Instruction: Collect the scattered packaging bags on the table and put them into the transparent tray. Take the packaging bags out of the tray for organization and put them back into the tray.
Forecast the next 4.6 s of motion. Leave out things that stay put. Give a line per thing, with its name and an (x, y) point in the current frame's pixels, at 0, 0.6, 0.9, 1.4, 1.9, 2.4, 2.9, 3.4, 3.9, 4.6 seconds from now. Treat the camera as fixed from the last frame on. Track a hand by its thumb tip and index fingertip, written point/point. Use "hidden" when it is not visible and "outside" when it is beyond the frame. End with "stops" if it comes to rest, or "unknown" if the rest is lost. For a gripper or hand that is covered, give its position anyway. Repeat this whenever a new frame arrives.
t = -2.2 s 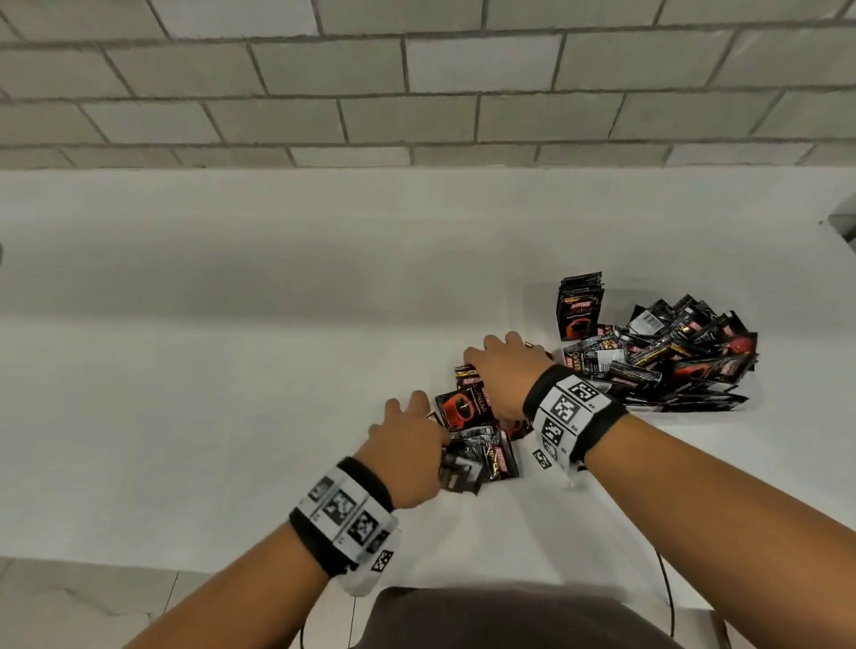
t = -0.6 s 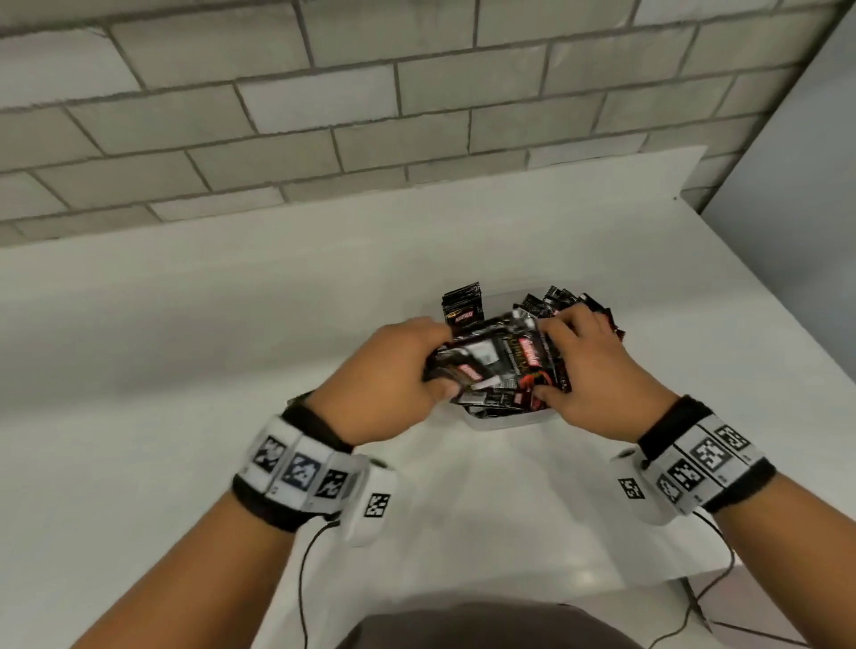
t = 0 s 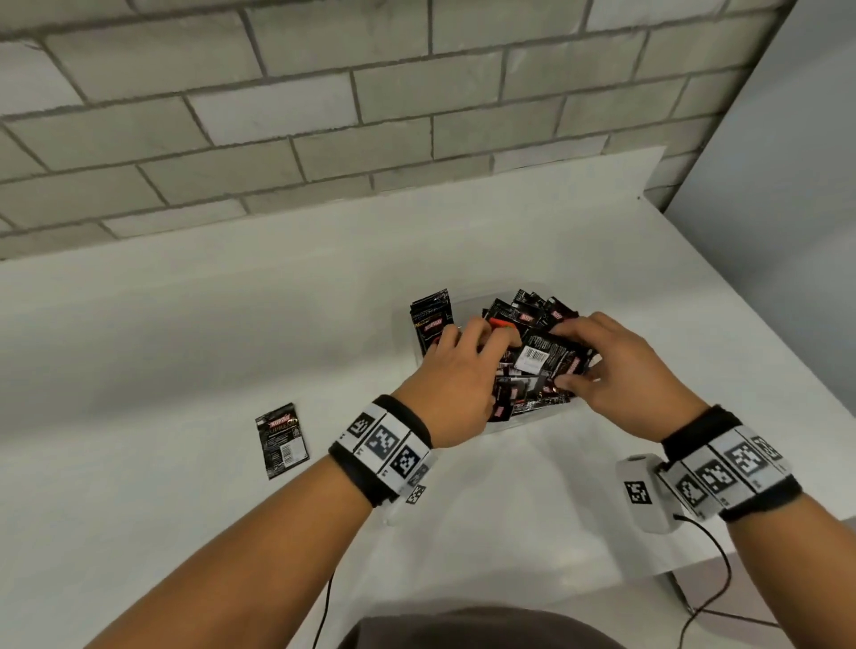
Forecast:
transparent tray of sachets: (508, 359) (508, 359) (508, 359) (508, 359) (508, 359) (498, 366) (479, 383) (421, 451) stops
small bunch of black sachets: (526, 367) (491, 385) (491, 385) (491, 385) hidden hidden hidden hidden hidden hidden
bunch of black-and-red sachets: (528, 341) (505, 335) (505, 335) (505, 335) hidden hidden hidden hidden hidden hidden
black sachet with barcode: (282, 439) (282, 439) (281, 440) (286, 431) (486, 381) hidden hidden hidden hidden hidden
black sachet with red cup: hidden hidden hidden hidden hidden (490, 345) (490, 345) (490, 345) (368, 444) (379, 402)
left hand: (488, 397)/(514, 340) (475, 414)/(474, 316) (298, 444)/(289, 374) (280, 433)/(297, 412) (480, 380)/(470, 339) (433, 432)/(432, 421) (415, 452)/(411, 438) (342, 542)/(338, 528) (337, 488)/(348, 446) (342, 475)/(334, 460)
right hand: (560, 380)/(549, 332) (582, 372)/(565, 344) (606, 344)/(591, 337) (582, 359)/(554, 362) (491, 367)/(476, 328) (563, 362)/(553, 343) (555, 382)/(558, 358) (498, 447)/(496, 428) (427, 410)/(428, 397) (436, 372)/(407, 362)

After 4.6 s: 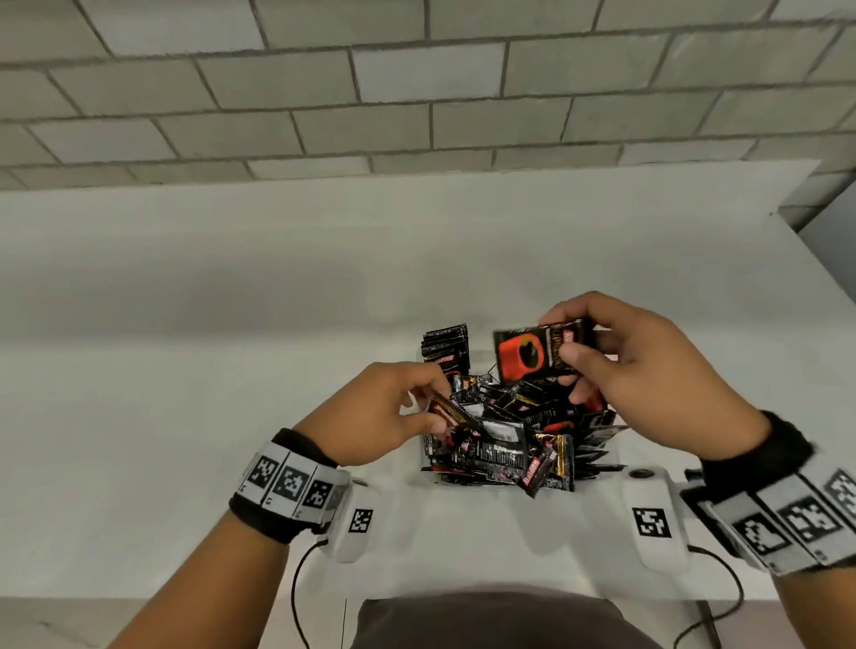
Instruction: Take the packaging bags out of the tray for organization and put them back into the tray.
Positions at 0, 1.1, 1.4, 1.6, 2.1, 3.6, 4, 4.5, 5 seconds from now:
black sachet with red cup: (543, 351) (453, 387) (373, 359) (323, 373) (383, 414) hidden hidden hidden hidden
thick stack of black sachets: hidden hidden hidden hidden (461, 408) (418, 312) (338, 355) (353, 380) (380, 365)
few black sachets: hidden hidden hidden hidden hidden hidden (463, 390) (456, 397) (465, 331)
left hand: (448, 424)/(447, 408) (447, 319)/(484, 333) (402, 345)/(398, 286) (361, 392)/(358, 365) (440, 485)/(420, 407) (447, 328)/(426, 243) (358, 370)/(344, 308) (369, 401)/(368, 327) (421, 366)/(393, 330)
right hand: (569, 342)/(546, 326) (463, 350)/(442, 325) (436, 347)/(427, 304) (454, 449)/(436, 383) (452, 435)/(437, 393) (430, 301)/(451, 270) (461, 386)/(480, 370) (456, 403)/(469, 396) (492, 312)/(497, 311)

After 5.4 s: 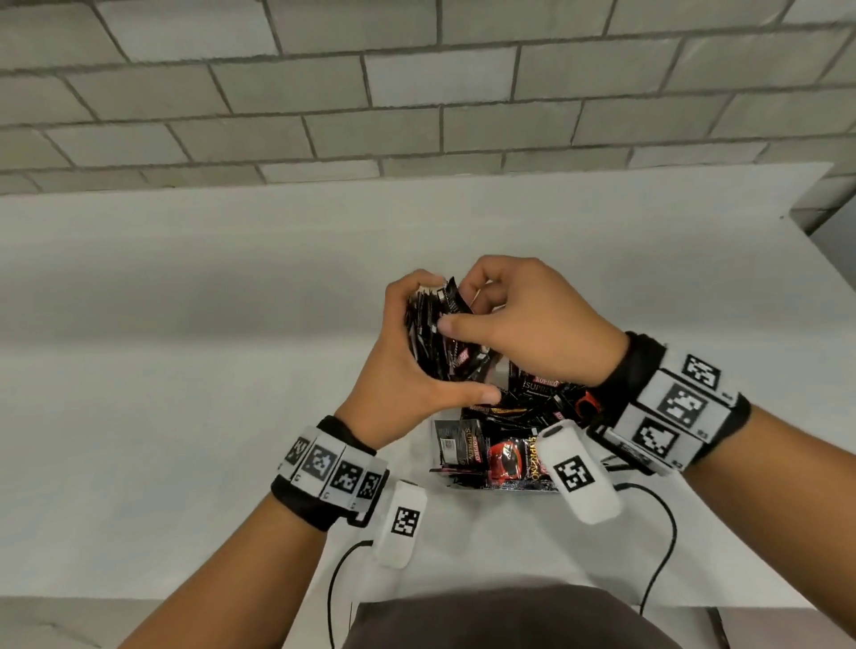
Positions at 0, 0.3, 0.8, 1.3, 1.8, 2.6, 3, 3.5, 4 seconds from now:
thick stack of black sachets: (439, 335) (399, 347) (367, 368) (415, 379) (417, 386) (371, 383) (376, 385) (405, 389) (365, 371)
black sachet with red cup: hidden hidden (370, 340) (419, 352) (440, 342) (456, 373) (460, 377) (461, 381) (461, 386)
black sachet with red cup: hidden hidden hidden hidden hidden (371, 358) (375, 360) (414, 363) (481, 311)
left hand: (495, 395)/(443, 288) (420, 357)/(408, 289) (379, 378)/(378, 320) (427, 390)/(439, 347) (438, 374)/(436, 330) (387, 377)/(379, 338) (392, 380)/(384, 342) (424, 387)/(419, 327) (382, 365)/(382, 332)
right hand: (440, 326)/(461, 310) (445, 314)/(426, 326) (488, 396)/(483, 413) (436, 354)/(436, 317) (464, 324)/(438, 322) (459, 368)/(462, 357) (455, 365)/(463, 344) (425, 369)/(430, 331) (486, 312)/(473, 305)

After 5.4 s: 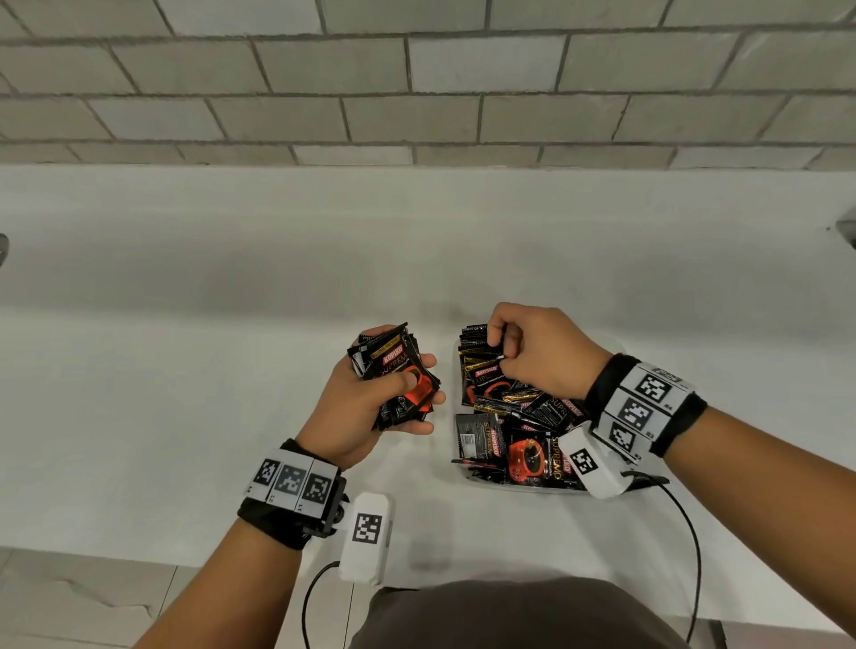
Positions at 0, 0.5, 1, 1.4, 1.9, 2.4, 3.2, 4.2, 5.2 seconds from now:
thick stack of black sachets: (396, 376) (409, 380) (411, 380) (410, 380) (406, 383) (409, 380) (408, 381) (421, 369) (410, 359)
left hand: (413, 377)/(412, 339) (428, 384)/(426, 349) (430, 385)/(426, 347) (430, 386)/(424, 347) (425, 387)/(419, 346) (427, 385)/(423, 345) (427, 386)/(422, 345) (447, 378)/(446, 346) (433, 368)/(435, 327)
right hand: (510, 367)/(493, 349) (467, 379)/(481, 368) (491, 361)/(484, 351) (478, 392)/(471, 354) (487, 369)/(489, 354) (478, 372)/(482, 342) (479, 371)/(476, 356) (478, 340)/(489, 332) (507, 370)/(491, 362)

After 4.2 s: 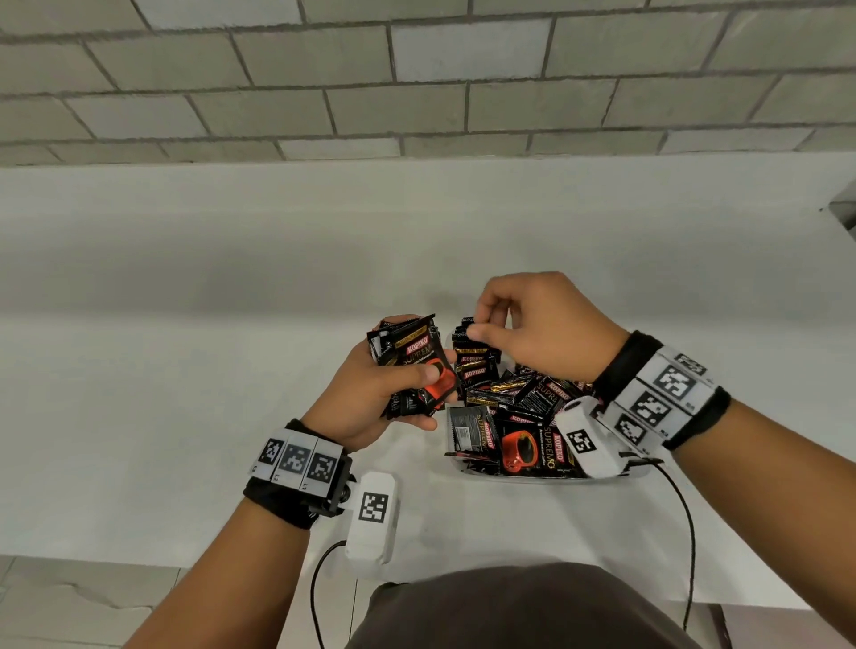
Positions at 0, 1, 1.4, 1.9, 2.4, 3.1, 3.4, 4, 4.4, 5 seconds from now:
thick stack of black sachets: (412, 364) (401, 354) (393, 361) (396, 359) (424, 372) (466, 420) (474, 423) (478, 421) (478, 419) (471, 407)
left hand: (439, 372)/(437, 340) (425, 363)/(426, 321) (418, 369)/(418, 329) (421, 367)/(421, 325) (437, 401)/(454, 367) (445, 443)/(482, 418) (441, 444)/(471, 424) (451, 444)/(477, 415) (454, 437)/(480, 414) (447, 432)/(481, 404)
right hand: (469, 332)/(480, 325) (500, 361)/(484, 355) (464, 362)/(474, 361) (480, 366)/(474, 359) (480, 376)/(481, 345) (475, 357)/(475, 328) (479, 361)/(478, 330) (483, 379)/(472, 320) (499, 377)/(475, 313) (506, 376)/(482, 309)

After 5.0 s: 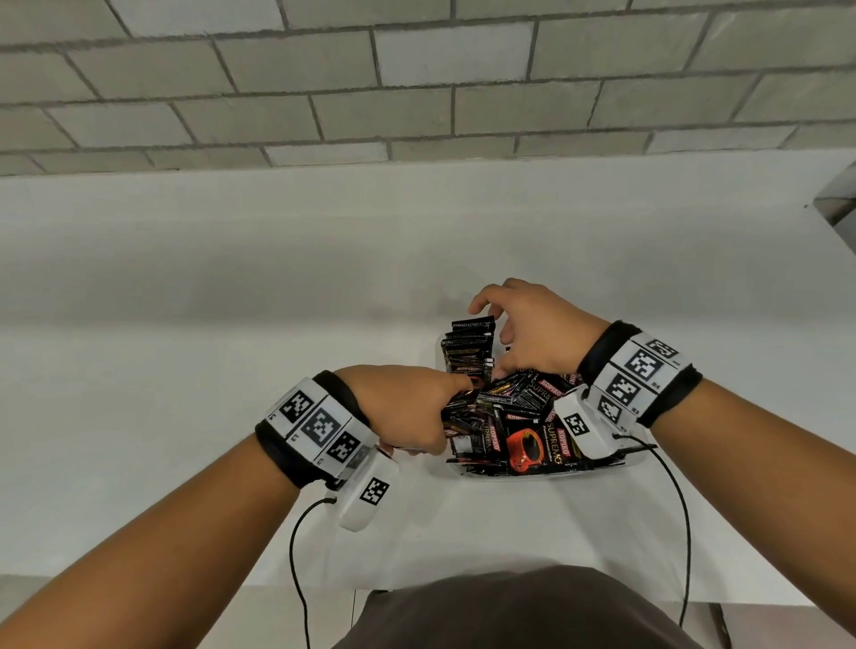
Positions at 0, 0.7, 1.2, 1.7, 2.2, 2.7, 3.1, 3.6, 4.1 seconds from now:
thick stack of black sachets: (461, 412) (383, 354) (377, 365) (417, 372) (411, 361) (363, 360) (383, 363) (395, 368) (389, 370)
black sachet with red cup: hidden (391, 365) (387, 372) (432, 385) (465, 358) (471, 369) (462, 377) (470, 375) hidden
black sachet with red cup: hidden hidden hidden hidden hidden (379, 362) (400, 364) (429, 370) (457, 359)
left hand: (437, 438)/(472, 409) (412, 363)/(416, 346) (405, 370)/(412, 355) (453, 363)/(456, 353) (443, 367)/(454, 347) (392, 359)/(403, 343) (415, 357)/(416, 349) (419, 379)/(428, 358) (418, 363)/(430, 353)
right hand: (497, 379)/(471, 313) (468, 410)/(464, 353) (471, 370)/(468, 323) (467, 334)/(431, 315) (474, 338)/(453, 303) (488, 358)/(490, 350) (477, 372)/(481, 359) (465, 332)/(469, 329) (493, 316)/(477, 320)

